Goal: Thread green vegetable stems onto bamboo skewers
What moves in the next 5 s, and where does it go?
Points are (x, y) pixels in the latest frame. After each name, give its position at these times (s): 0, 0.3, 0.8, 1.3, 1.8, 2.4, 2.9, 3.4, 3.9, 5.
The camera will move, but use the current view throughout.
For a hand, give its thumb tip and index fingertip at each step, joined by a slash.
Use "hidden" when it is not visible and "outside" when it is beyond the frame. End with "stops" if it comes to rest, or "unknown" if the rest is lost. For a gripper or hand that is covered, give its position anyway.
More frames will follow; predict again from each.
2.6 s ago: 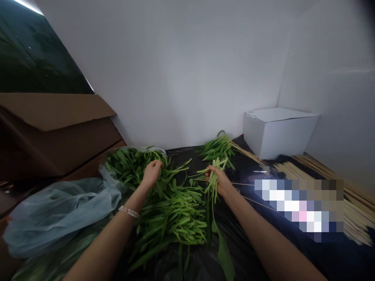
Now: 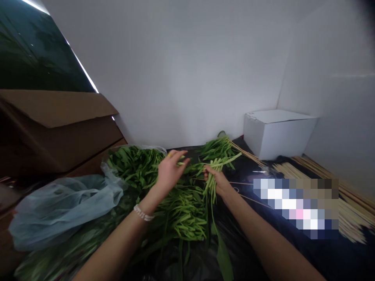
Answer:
bunch of pale green stem pieces: (212, 179) (220, 178) (216, 178) (215, 179) (214, 180) (215, 179) (213, 180) (214, 180) (217, 177) (212, 179)
leafy green vegetable stem: (208, 164) (206, 163) (197, 170) (197, 167) (193, 169) (192, 168) (195, 170) (194, 169) (193, 163) (196, 174)
left hand: (189, 160)/(188, 153) (167, 164)/(169, 162) (183, 177)/(193, 174) (190, 172)/(193, 173) (184, 172)/(184, 172) (166, 158)/(167, 161) (194, 172)/(193, 170) (189, 172)/(190, 172) (149, 148)/(151, 150) (194, 176)/(195, 176)
right hand: (205, 167)/(207, 168) (215, 161)/(217, 165) (208, 166)/(210, 170) (209, 163)/(211, 168) (207, 165)/(209, 169) (209, 162)/(211, 167) (205, 165)/(206, 168) (207, 164)/(209, 167) (211, 167)/(210, 164) (202, 171)/(201, 170)

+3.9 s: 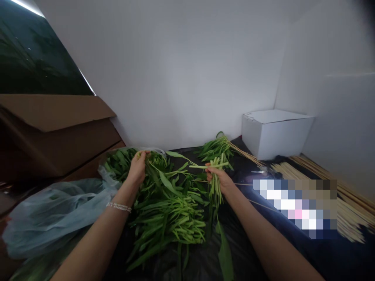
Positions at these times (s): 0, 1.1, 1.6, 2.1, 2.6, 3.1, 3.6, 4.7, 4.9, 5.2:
bunch of pale green stem pieces: (215, 179) (210, 181) (211, 181) (211, 182) (212, 181) (212, 169) (211, 170) (216, 177) stops
leafy green vegetable stem: (190, 165) (193, 176) (159, 160) hidden hidden hidden hidden hidden hidden hidden
leafy green vegetable stem: hidden hidden hidden hidden (159, 172) (187, 176) (188, 190) (191, 167) (190, 164) (188, 167)
left hand: (146, 150)/(148, 153) (192, 178)/(193, 178) (164, 157)/(166, 162) (180, 211)/(183, 186) (165, 171)/(167, 173) (199, 172)/(205, 167) (211, 185)/(212, 184) (189, 169)/(190, 168) (186, 166)/(188, 167) (186, 168)/(189, 169)
right hand: (208, 168)/(208, 165) (200, 173)/(199, 171) (203, 168)/(203, 168) (203, 170)/(202, 171) (204, 170)/(204, 171) (201, 169)/(204, 163) (203, 168)/(208, 161) (212, 163)/(211, 162) (214, 160)/(213, 160) (211, 160)/(212, 162)

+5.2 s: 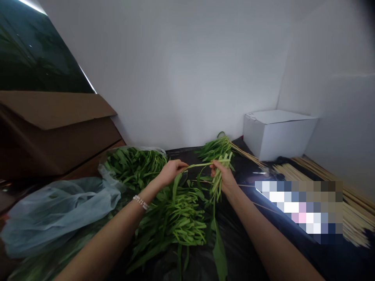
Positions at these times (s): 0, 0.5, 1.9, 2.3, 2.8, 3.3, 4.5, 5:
bunch of pale green stem pieces: (219, 177) (216, 178) (211, 180) (209, 181) (216, 180) (216, 179) (219, 176) (218, 177)
leafy green vegetable stem: (189, 167) (188, 175) (191, 176) (179, 184) hidden hidden hidden hidden
leafy green vegetable stem: (170, 174) (170, 174) (170, 174) (170, 174) (170, 174) (171, 174) (195, 171) (184, 172)
left hand: (187, 168)/(189, 169) (184, 178)/(184, 180) (190, 175)/(190, 181) (185, 168)/(184, 173) (177, 189)/(182, 186) (171, 173)/(172, 172) (195, 167)/(196, 160) (165, 165)/(164, 162)
right hand: (213, 160)/(213, 162) (209, 162)/(210, 166) (202, 168)/(202, 172) (204, 167)/(205, 170) (210, 164)/(211, 167) (210, 164)/(210, 168) (213, 162)/(214, 162) (214, 164)/(214, 162)

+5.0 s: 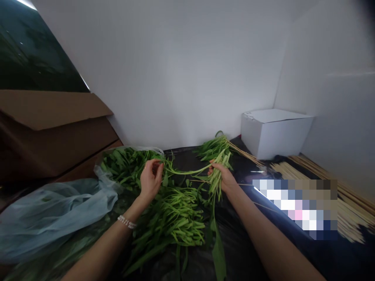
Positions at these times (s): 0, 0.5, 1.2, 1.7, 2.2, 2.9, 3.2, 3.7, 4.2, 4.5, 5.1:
leafy green vegetable stem: (182, 173) (181, 176) (184, 180) (181, 177) (188, 178) (165, 173) hidden hidden hidden hidden hidden
leafy green vegetable stem: hidden hidden hidden hidden hidden hidden hidden (158, 181) (151, 159) (184, 175) (179, 177)
left hand: (162, 165)/(161, 162) (177, 176)/(178, 175) (180, 182)/(181, 183) (164, 170)/(165, 173) (191, 176)/(189, 175) (169, 163)/(171, 169) (163, 166)/(163, 164) (161, 178)/(160, 180) (160, 144)/(160, 141) (202, 172)/(203, 171) (172, 162)/(171, 163)
right hand: (212, 164)/(212, 162) (210, 165)/(209, 163) (208, 167)/(206, 164) (207, 167)/(206, 165) (205, 167)/(205, 166) (209, 166)/(209, 166) (208, 167)/(209, 166) (205, 168)/(206, 168) (205, 168)/(205, 167) (203, 166)/(204, 167) (209, 166)/(211, 167)

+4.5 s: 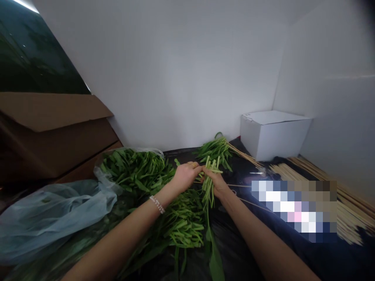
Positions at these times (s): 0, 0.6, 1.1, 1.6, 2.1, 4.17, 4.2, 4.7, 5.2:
bunch of pale green stem pieces: (209, 181) (214, 180) (213, 179) (213, 180) (212, 179) (210, 176) (209, 177) (199, 179) (187, 176)
left hand: (201, 173)/(202, 172) (171, 164)/(170, 164) (182, 179)/(182, 182) (180, 177)/(180, 178) (177, 172)/(178, 173) (217, 184)/(212, 171) (216, 184)/(212, 172) (207, 179)/(205, 175) (193, 167)/(192, 167)
right hand: (202, 168)/(203, 169) (209, 167)/(210, 169) (208, 167)/(209, 168) (206, 171)/(207, 168) (205, 168)/(206, 169) (204, 169)/(201, 167) (203, 170)/(201, 167) (200, 166)/(194, 170) (210, 162)/(196, 169)

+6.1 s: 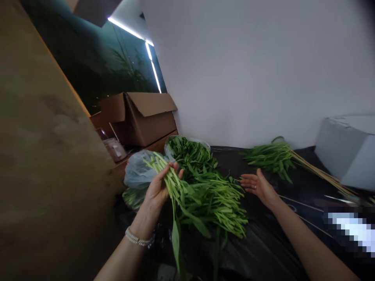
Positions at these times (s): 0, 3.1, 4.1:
bamboo skewer: hidden (280, 190) (252, 173)
left hand: (170, 168)/(169, 164) (193, 193)/(194, 190) (216, 162)/(216, 162)
right hand: (257, 170)/(243, 176) (256, 184)/(254, 186) (244, 176)/(242, 175)

